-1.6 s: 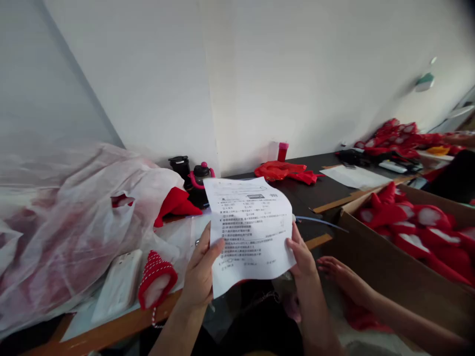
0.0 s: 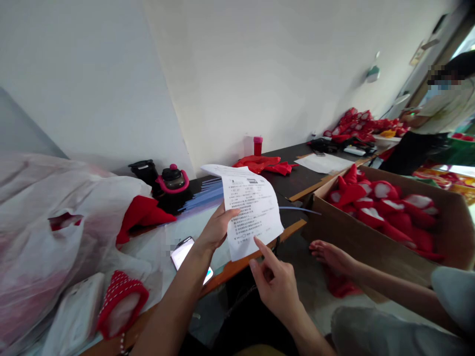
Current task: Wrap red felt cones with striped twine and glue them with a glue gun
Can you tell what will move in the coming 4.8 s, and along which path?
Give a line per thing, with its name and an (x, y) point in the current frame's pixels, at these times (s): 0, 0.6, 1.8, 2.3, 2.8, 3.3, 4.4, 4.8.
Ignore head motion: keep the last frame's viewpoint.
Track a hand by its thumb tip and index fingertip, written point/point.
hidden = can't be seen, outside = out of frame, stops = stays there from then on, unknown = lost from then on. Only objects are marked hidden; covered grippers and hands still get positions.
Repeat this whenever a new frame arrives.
white printed worksheet: (250, 208) (238, 204) (232, 206) (232, 207) (230, 209) (229, 208) (232, 209) (236, 207)
left hand: (242, 209)/(244, 193) (227, 203)/(229, 188) (218, 204)/(218, 186) (217, 204)/(218, 187) (215, 206)/(215, 188) (215, 205)/(213, 188) (217, 206)/(216, 188) (226, 203)/(225, 186)
right hand: (254, 262)/(254, 239) (242, 259)/(244, 234) (236, 260)/(238, 234) (235, 259)/(238, 235) (233, 261)/(235, 236) (243, 251)/(249, 230) (244, 252)/(249, 231) (226, 263)/(229, 236)

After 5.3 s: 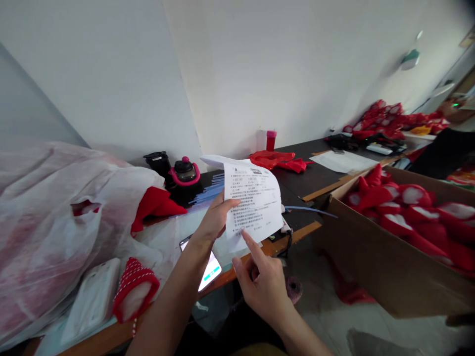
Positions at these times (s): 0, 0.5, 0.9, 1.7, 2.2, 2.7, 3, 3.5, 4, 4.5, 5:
left hand: (243, 199)/(241, 180) (245, 198)/(242, 179) (246, 198)/(244, 178) (248, 199)/(247, 178) (247, 198)/(246, 178) (248, 199)/(243, 179) (249, 198)/(246, 179) (248, 198)/(246, 180) (250, 198)/(248, 179) (249, 198)/(247, 181) (254, 199)/(254, 181)
right hand: (237, 260)/(240, 233) (238, 259)/(241, 232) (240, 260)/(244, 232) (241, 261)/(245, 233) (242, 258)/(247, 231) (255, 254)/(263, 229) (245, 261)/(249, 233) (253, 254)/(263, 228) (245, 261)/(250, 232) (240, 259)/(249, 228) (244, 258)/(251, 228)

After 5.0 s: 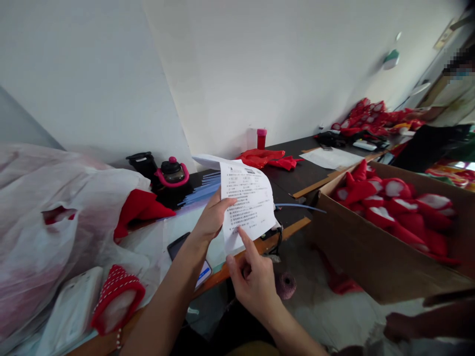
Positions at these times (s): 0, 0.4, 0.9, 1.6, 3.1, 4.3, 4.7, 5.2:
white printed worksheet: (246, 203) (247, 203) (247, 203) (245, 203) (238, 208) stops
left hand: (239, 198)/(241, 180) (240, 199)/(241, 181) (240, 198)/(240, 179) (237, 197)/(232, 177) (229, 203)/(230, 185) stops
right hand: (230, 259)/(238, 229) (228, 262)/(235, 231) (229, 263)/(236, 231) (247, 256)/(248, 234) (242, 256)/(236, 234) (242, 262)/(233, 250) (243, 261)/(249, 278) (245, 256)/(242, 235)

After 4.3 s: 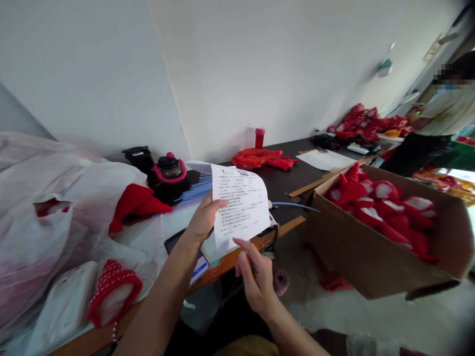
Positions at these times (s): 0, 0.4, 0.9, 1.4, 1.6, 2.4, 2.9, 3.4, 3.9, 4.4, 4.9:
white printed worksheet: (240, 206) (240, 206) (240, 206) (241, 205) (241, 204) (235, 203) (229, 204) (228, 204) (234, 203) (235, 202) (235, 199)
left hand: (231, 200)/(230, 181) (232, 200)/(230, 180) (232, 200)/(230, 180) (233, 199)/(230, 180) (234, 198)/(230, 178) (226, 199)/(226, 180) (219, 199)/(219, 181) (218, 199)/(218, 180) (227, 198)/(225, 180) stops
right hand: (240, 256)/(231, 244) (241, 254)/(247, 271) (243, 250)/(240, 230) (240, 253)/(242, 228) (238, 255)/(242, 228) (226, 258)/(235, 227) (222, 269)/(217, 250) (220, 260)/(223, 232) (220, 257)/(227, 227) stops

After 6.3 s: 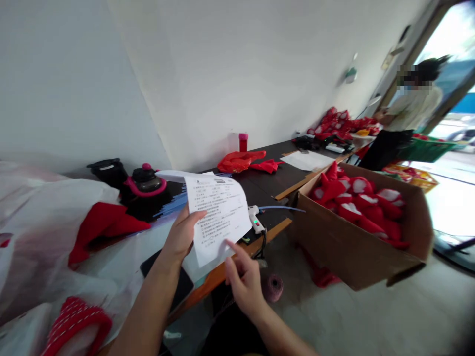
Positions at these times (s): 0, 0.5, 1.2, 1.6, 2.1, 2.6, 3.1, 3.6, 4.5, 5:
white printed worksheet: (216, 215) (209, 225) (206, 226) (211, 226) (286, 197) (321, 206) (316, 212) stops
left hand: (209, 208)/(205, 192) (203, 215)/(201, 203) (200, 217)/(199, 203) (203, 218)/(203, 200) (213, 240)/(219, 220) (194, 269)/(191, 279) (185, 279)/(187, 296) (198, 292)/(207, 288) (195, 306)/(205, 288) (184, 310)/(199, 287)
right hand: (226, 259)/(225, 239) (207, 284)/(220, 294) (201, 288)/(191, 287) (230, 253)/(217, 257) (304, 207)/(315, 202) (347, 216)/(357, 215) (320, 240)/(327, 235) (207, 296)/(197, 288) (211, 283)/(202, 287) (211, 272)/(210, 290)

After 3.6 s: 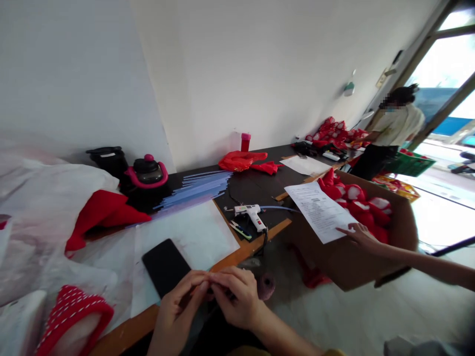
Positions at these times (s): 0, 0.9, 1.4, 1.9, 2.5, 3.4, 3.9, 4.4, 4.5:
left hand: (207, 284)/(214, 281) (205, 297)/(213, 281) (195, 300)/(208, 279) (176, 304)/(198, 278) (179, 310)/(203, 287) (160, 334)/(194, 318) (165, 308)/(176, 282) (183, 299)/(189, 295) (182, 300)/(189, 296)
right hand: (216, 288)/(208, 279) (219, 276)/(210, 280) (219, 265)/(218, 282) (203, 280)/(198, 284) (210, 277)/(214, 287) (207, 316)/(207, 316) (200, 282)/(203, 309) (187, 293)/(196, 301) (187, 293)/(195, 301)

